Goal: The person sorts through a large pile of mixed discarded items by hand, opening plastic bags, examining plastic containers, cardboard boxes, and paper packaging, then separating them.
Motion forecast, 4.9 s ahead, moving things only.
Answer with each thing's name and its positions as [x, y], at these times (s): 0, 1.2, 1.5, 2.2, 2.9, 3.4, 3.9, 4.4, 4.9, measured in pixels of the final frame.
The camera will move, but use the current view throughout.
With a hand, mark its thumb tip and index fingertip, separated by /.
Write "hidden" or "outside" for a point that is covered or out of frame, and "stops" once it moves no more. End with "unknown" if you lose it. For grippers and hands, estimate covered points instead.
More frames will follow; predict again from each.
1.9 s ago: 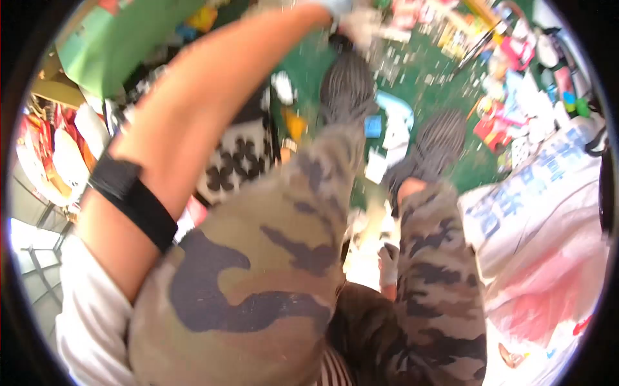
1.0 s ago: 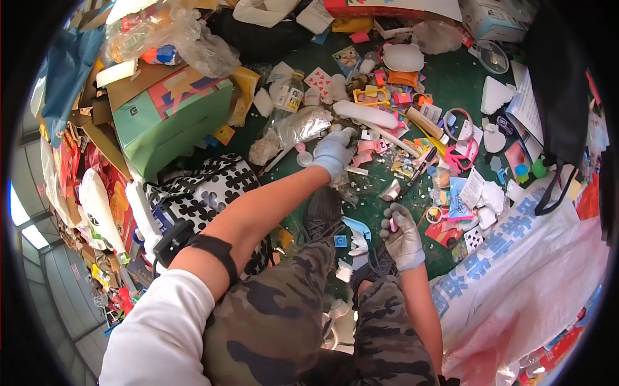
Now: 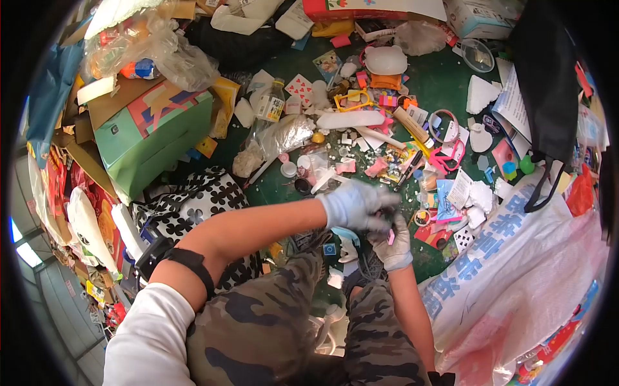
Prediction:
pink plastic star: [385, 125] [385, 125] [379, 159] [382, 221] [380, 210] [384, 214] [384, 213] [395, 252] outside
yellow plastic frame: [353, 99] [353, 99] [353, 99] [353, 99] [353, 99] [353, 99] [361, 174] [377, 223] [413, 280]
left hand: [385, 222]/[394, 199] [368, 159]/[371, 148] [377, 165]/[383, 148] [353, 134]/[361, 119] [355, 148]/[359, 137] [362, 170]/[368, 145] [353, 169]/[353, 152] [389, 226]/[400, 210] [390, 326]/[438, 291]
right hand: [396, 211]/[388, 206] [389, 219]/[386, 212] [388, 216]/[383, 212] [408, 216]/[390, 208] [386, 218]/[375, 207] [392, 226]/[385, 201] [389, 227]/[383, 204] [396, 253]/[387, 213] [414, 311]/[417, 273]

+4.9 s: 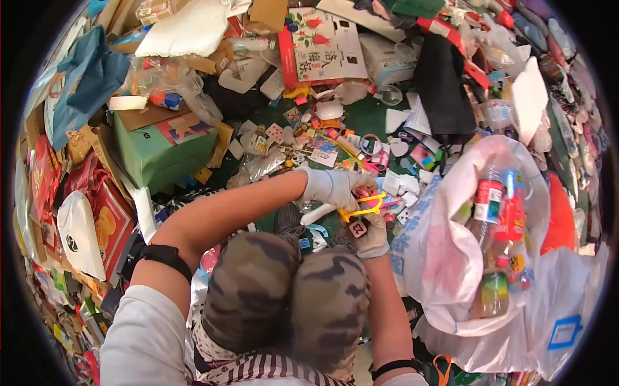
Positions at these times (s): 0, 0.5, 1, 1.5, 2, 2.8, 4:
yellow plastic frame: [363, 207] [482, 344] hidden hidden hidden hidden hidden
clear rectangular plastic box: [265, 164] [265, 164] [265, 164] [265, 164] [265, 164] [278, 164] [275, 168]
left hand: [354, 213]/[374, 192] [373, 222]/[386, 205] [266, 187]/[271, 184] [281, 169]/[282, 167] [288, 169]/[289, 160] [310, 156]/[308, 145] [316, 185]/[323, 175]
right hand: [367, 211]/[361, 193] [452, 272]/[445, 242] unknown

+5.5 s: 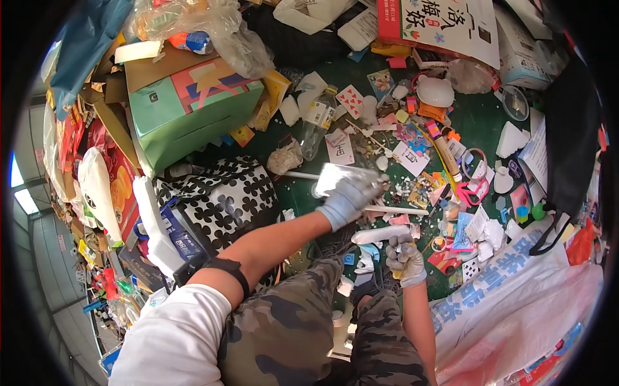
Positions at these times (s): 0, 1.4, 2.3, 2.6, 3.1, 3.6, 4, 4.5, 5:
clear rectangular plastic box: [343, 181] [375, 213] stops
gold plastic spoon: [399, 268] [404, 270] [409, 251] [409, 260] [413, 248] [409, 258] [403, 259] [415, 249] [419, 253]
left hand: [370, 201]/[380, 189] [385, 118]/[389, 107] [417, 227]/[429, 213] [368, 111]/[380, 93] [414, 228]/[419, 213] [405, 125]/[396, 100] [398, 123]/[396, 109] [425, 239]/[449, 218] [452, 212]/[472, 196]
right hand: [406, 248]/[402, 240] [413, 244]/[405, 251] [427, 226]/[426, 215] [419, 235]/[418, 222] [436, 227]/[425, 217] [417, 232]/[414, 225] [405, 235]/[403, 227] [449, 224]/[436, 210] [459, 227]/[450, 218]

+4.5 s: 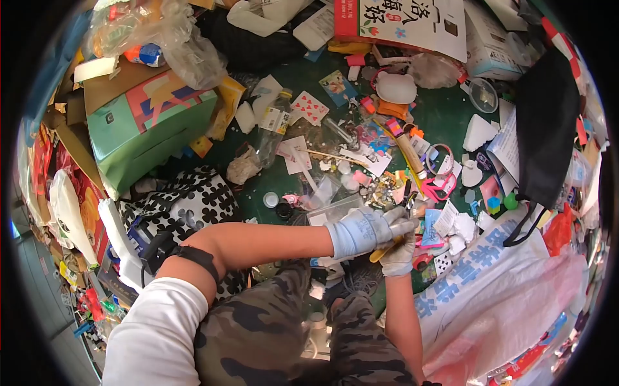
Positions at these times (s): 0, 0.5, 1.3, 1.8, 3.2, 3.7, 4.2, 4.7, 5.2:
black pen: hidden hidden hidden hidden hidden hidden hidden [341, 198] [337, 183]
left hand: [389, 242]/[414, 220] [415, 215]/[436, 197] [390, 244]/[402, 211] [378, 155]/[377, 141] [171, 242]/[180, 226] [351, 189]/[356, 185] [363, 184]/[369, 178] [361, 180]/[366, 166] [349, 181]/[355, 171]
right hand: [415, 225]/[401, 211] [426, 225]/[416, 217] [399, 228]/[386, 224] [409, 233]/[393, 223] unknown

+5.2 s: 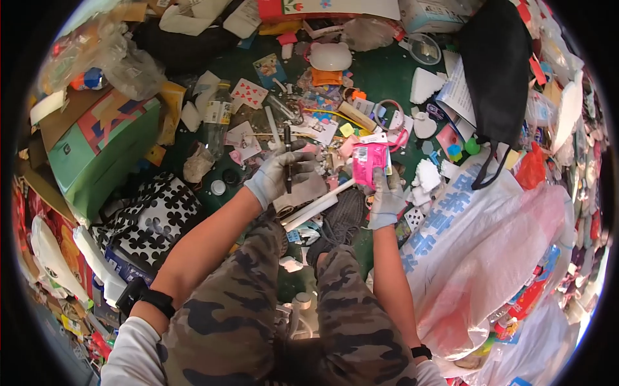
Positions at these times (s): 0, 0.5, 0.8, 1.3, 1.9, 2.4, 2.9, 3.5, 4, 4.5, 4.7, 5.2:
pink plastic packet: [369, 163] [304, 162] [291, 160] [293, 160] [289, 137] stops
black pen: [287, 159] hidden hidden hidden [240, 131] stops
thin tape ring: [388, 115] [388, 115] [388, 115] [388, 115] [388, 115] [356, 117] hidden hidden hidden [329, 134] [306, 156] [306, 169]
white ball-topped plastic piece: hidden hidden hidden hidden [308, 157] [273, 146] [280, 150] [284, 155] [284, 163] [274, 159] [276, 154] [277, 160]
small bottle with teal cap: hidden hidden hidden hidden hidden hidden [363, 168] [332, 175] [296, 183] [286, 179] [287, 176] [276, 177]
black-suit playing card: [414, 218] [414, 218] [402, 195] [394, 169] stops
left hand: [296, 154]/[302, 143] [303, 154]/[284, 139] [286, 151]/[269, 145] [288, 149]/[271, 143] [326, 162]/[330, 155] [288, 150]/[290, 145] [294, 154]/[296, 148] [294, 160]/[301, 160] [286, 161]/[307, 168] [283, 165]/[296, 167] [280, 150]/[300, 158] [273, 152]/[290, 160]
right hand: [377, 170]/[381, 163] [384, 185]/[402, 183] [366, 181]/[389, 168] [407, 200]/[416, 191] [335, 157]/[335, 138] [352, 138]/[353, 127] [372, 169]/[379, 159] [337, 171]/[340, 154] [317, 168]/[323, 151] [324, 150]/[333, 138] [302, 175]/[309, 153] [331, 134]/[326, 137]

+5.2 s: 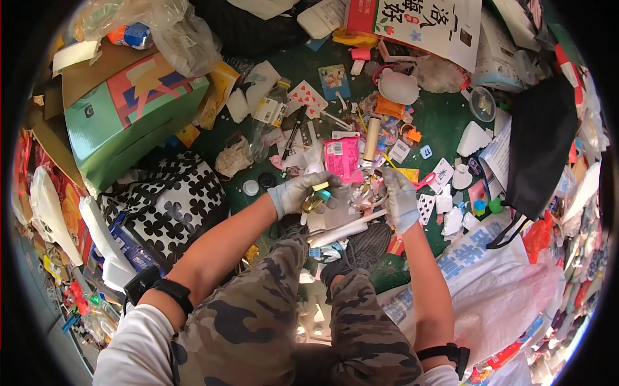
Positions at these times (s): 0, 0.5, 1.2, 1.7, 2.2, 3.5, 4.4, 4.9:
white rounded plastic container: [399, 87] [399, 87] [399, 87] [399, 87] [399, 87] [377, 85] [356, 169] [369, 186]
thin tape ring: [352, 198] [348, 210] hidden hidden hidden hidden hidden hidden
white ball-topped plastic piece: [326, 181] [325, 186] [314, 167] [308, 170] [309, 170] [300, 157] [318, 142] hidden
small bottle with teal cap: [320, 197] [322, 207] [323, 196] [315, 196] [316, 197] [307, 184] [349, 162] hidden
left hand: [324, 172]/[337, 183] [336, 195]/[340, 204] [336, 172]/[341, 176] [323, 172]/[327, 182] [324, 174]/[329, 184] [309, 158]/[320, 165] [342, 137]/[351, 138] [376, 192]/[379, 162]
right hand: [387, 172]/[379, 170] [378, 155]/[382, 143] [349, 187]/[349, 172] [376, 199]/[369, 176] [361, 171]/[374, 150] [376, 108]/[382, 80] [361, 186]/[372, 158] [360, 202]/[380, 158]

